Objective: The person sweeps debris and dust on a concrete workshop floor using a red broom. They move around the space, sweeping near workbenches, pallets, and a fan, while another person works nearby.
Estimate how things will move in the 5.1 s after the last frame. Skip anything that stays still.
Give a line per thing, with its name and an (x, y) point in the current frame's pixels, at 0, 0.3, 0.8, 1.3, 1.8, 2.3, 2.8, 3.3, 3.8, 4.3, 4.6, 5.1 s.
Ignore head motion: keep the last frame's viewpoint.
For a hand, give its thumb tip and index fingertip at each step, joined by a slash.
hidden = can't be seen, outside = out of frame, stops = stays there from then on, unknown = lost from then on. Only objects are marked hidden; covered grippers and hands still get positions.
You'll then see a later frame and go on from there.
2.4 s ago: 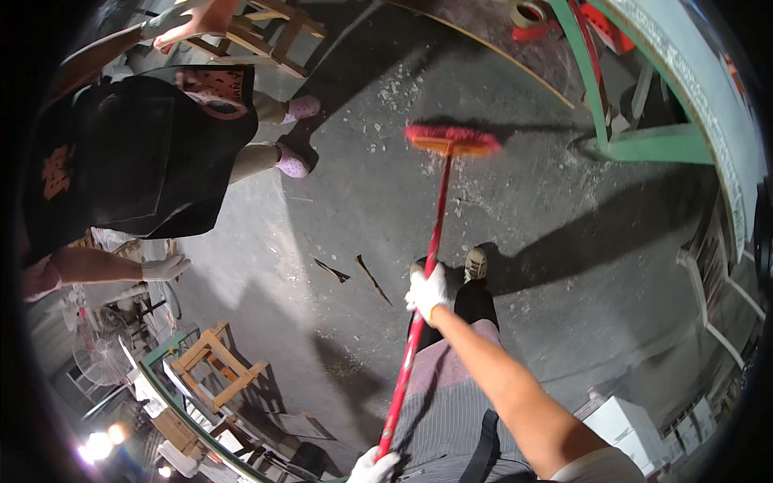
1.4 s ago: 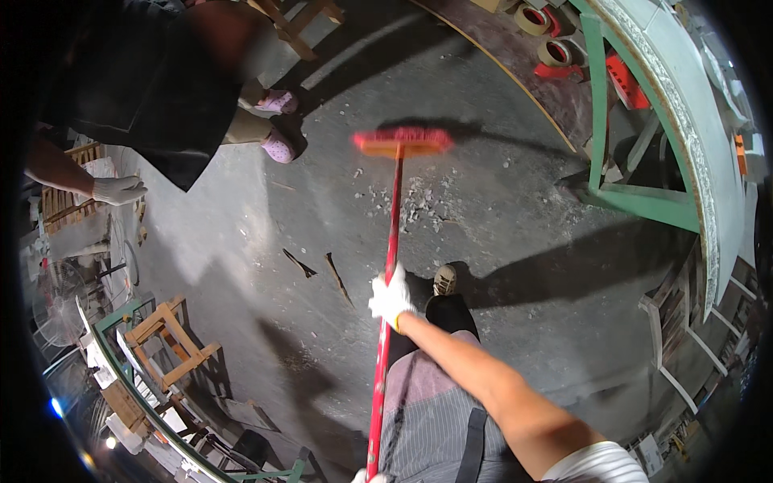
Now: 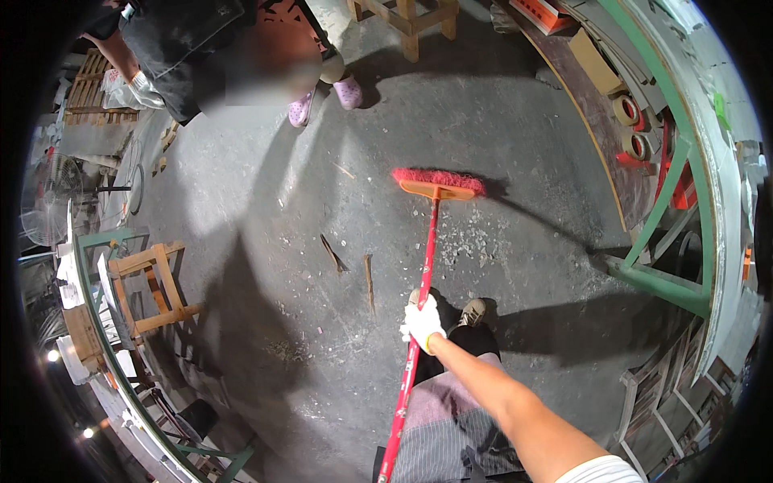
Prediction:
red broom: (429, 260) (396, 201) (404, 243) (480, 160) (506, 269) (571, 229) (517, 319) (577, 329) (442, 456) (500, 410) (506, 359) (455, 449)
left hand: (395, 474)/(393, 482) (393, 380)/(393, 390) (386, 425)/(392, 440) (460, 296)/(455, 309) (419, 462)/(410, 464) (541, 362)/(527, 371) outside (518, 447)/(497, 445) outside outside (497, 469)/(484, 457) outside
right hand: (409, 303)/(416, 293) (382, 245)/(405, 226) (391, 285)/(401, 277) (456, 203)/(470, 191) (472, 315)/(488, 305) (540, 252)/(543, 251) (477, 368)/(479, 367) (546, 332)/(548, 340) (432, 424)/(434, 426) (482, 364)/(492, 376) (491, 365)/(499, 353) (436, 456)/(443, 442)

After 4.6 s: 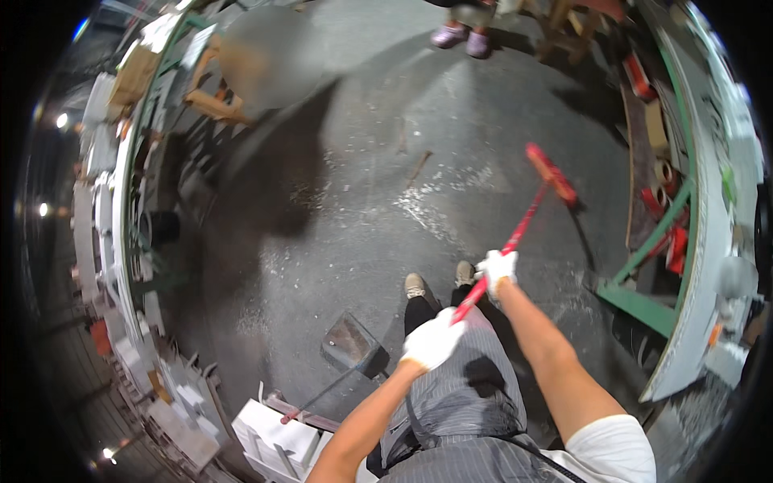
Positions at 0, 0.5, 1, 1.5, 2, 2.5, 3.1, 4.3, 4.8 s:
red broom: (519, 232) (451, 267) (468, 245) (452, 291) (440, 308) (471, 305) (459, 290) (472, 302) (401, 321)
left hand: (465, 328)/(452, 319) (358, 432)/(345, 413) (421, 388)/(405, 372) (390, 433)/(376, 418) (387, 433)/(368, 425) (410, 416)/(399, 401) (408, 403)/(391, 392) (414, 424)/(418, 400) (288, 400)/(295, 386)
right hand: (491, 254)/(500, 252) (408, 295)/(419, 289) (437, 281)/(446, 277) (425, 300)/(430, 305) (424, 290)/(426, 295) (451, 268)/(453, 275) (445, 268)/(435, 273) (460, 275)/(463, 291) (384, 304)/(390, 315)

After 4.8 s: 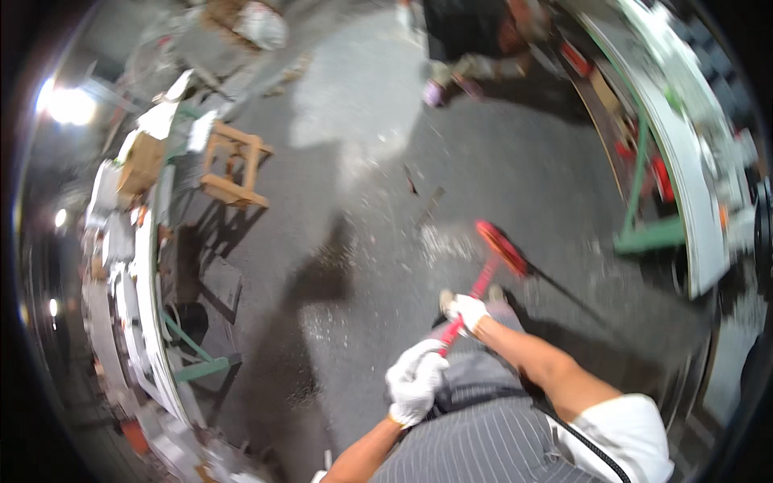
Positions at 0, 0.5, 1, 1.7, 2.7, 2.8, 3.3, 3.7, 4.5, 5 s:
red broom: (484, 279) (509, 304) (579, 319) (591, 325) (600, 338) (612, 339) (639, 314) (645, 298) (634, 332) (626, 340)
left hand: (437, 355)/(437, 341) (415, 409)/(423, 391) (515, 434)/(518, 402) (555, 412)/(547, 400) (534, 406)/(525, 396) (549, 398)/(543, 386) (594, 395)/(588, 385) (631, 343)/(626, 340) (623, 417)/(616, 427) (623, 425)/(619, 434)
right hand: (456, 295)/(464, 302) (458, 309)/(463, 317) (534, 332)/(538, 334) (563, 334)/(567, 334) (555, 341)/(556, 347) (577, 337)/(574, 338) (616, 317)/(614, 318) (627, 308)/(626, 303) (610, 337)/(604, 341) (594, 351)/(590, 350)

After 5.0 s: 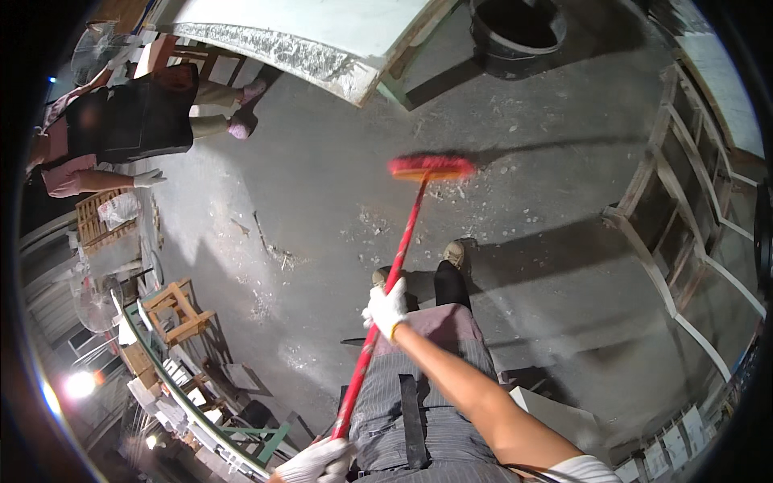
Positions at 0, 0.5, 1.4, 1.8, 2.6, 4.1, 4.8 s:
red broom: (403, 245) (483, 178) (427, 295) (432, 300) (684, 203) hidden hidden
left hand: (363, 437)/(374, 447) (445, 341)/(436, 350) (368, 438)/(361, 439) (331, 469)/(333, 457) (462, 242)/(457, 235) outside unknown
right hand: (376, 287)/(389, 278) (457, 203)/(459, 219) (409, 303)/(422, 295) (392, 323)/(393, 327) (675, 202)/(681, 219) unknown

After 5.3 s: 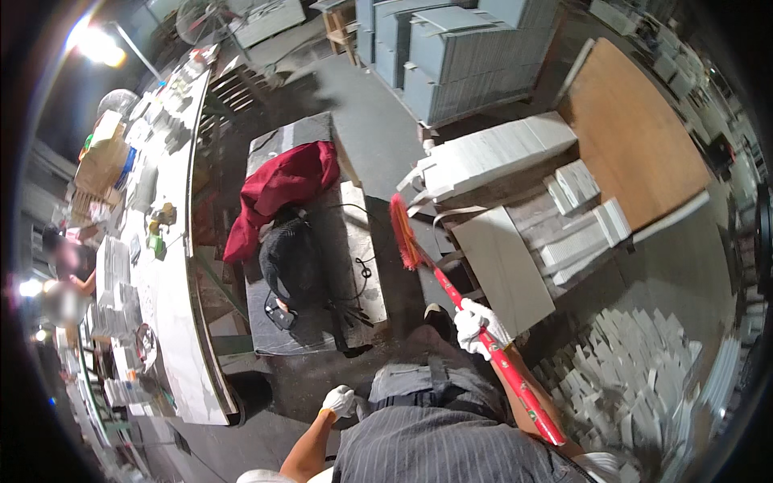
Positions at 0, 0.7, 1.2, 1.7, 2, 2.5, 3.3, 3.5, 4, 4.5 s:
red broom: (453, 293) (419, 144) (393, 81) (365, 54) (357, 49) (326, 30) (280, 37) (270, 45) (227, 69) (245, 93)
left hand: (349, 394)/(349, 393) (389, 351)/(393, 354) (364, 189)/(360, 201) (335, 46)/(330, 43) (340, 6)/(334, 8) (332, 8)/(332, 9) (291, 20)/(292, 19) (277, 22)/(276, 23) (240, 25)/(239, 26) (269, 48)/(273, 52)
right hand: (463, 299)/(475, 314) (431, 145)/(440, 149) (402, 80)/(409, 80) (370, 54)/(377, 52) (356, 52)/(361, 51) (341, 48)/(344, 47) (289, 54)/(291, 53) (285, 61)/(288, 58) (243, 88)/(246, 86) (260, 96)/(260, 98)

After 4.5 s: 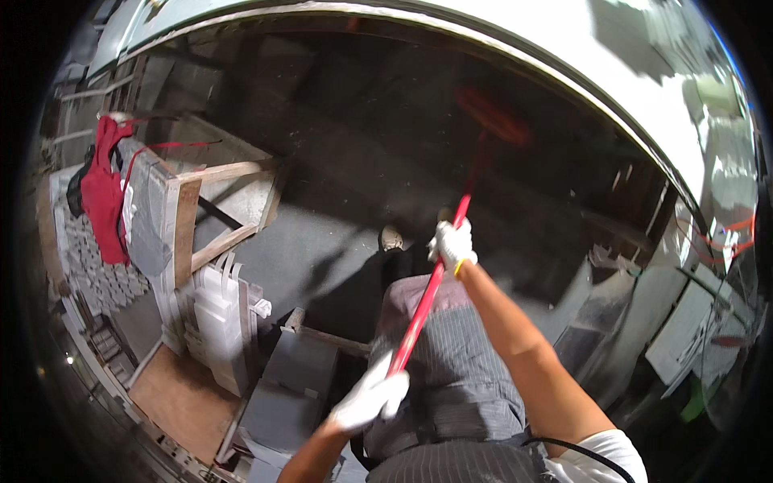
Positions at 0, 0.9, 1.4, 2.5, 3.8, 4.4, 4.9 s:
red broom: (463, 209) (335, 123) (370, 164) (360, 174) (298, 221) (350, 238) (356, 249)
left hand: (408, 383)/(411, 367) (368, 204)/(375, 214) (393, 362)/(393, 361) (393, 335)/(400, 339) (390, 386)/(395, 385) (373, 433)/(375, 428) (367, 430)/(364, 422)
right hand: (439, 228)/(447, 223) (340, 152)/(353, 145) (364, 199)/(379, 184) (371, 208)/(382, 198) (314, 255)/(321, 243) (360, 286)/(373, 266) (368, 282)/(377, 271)

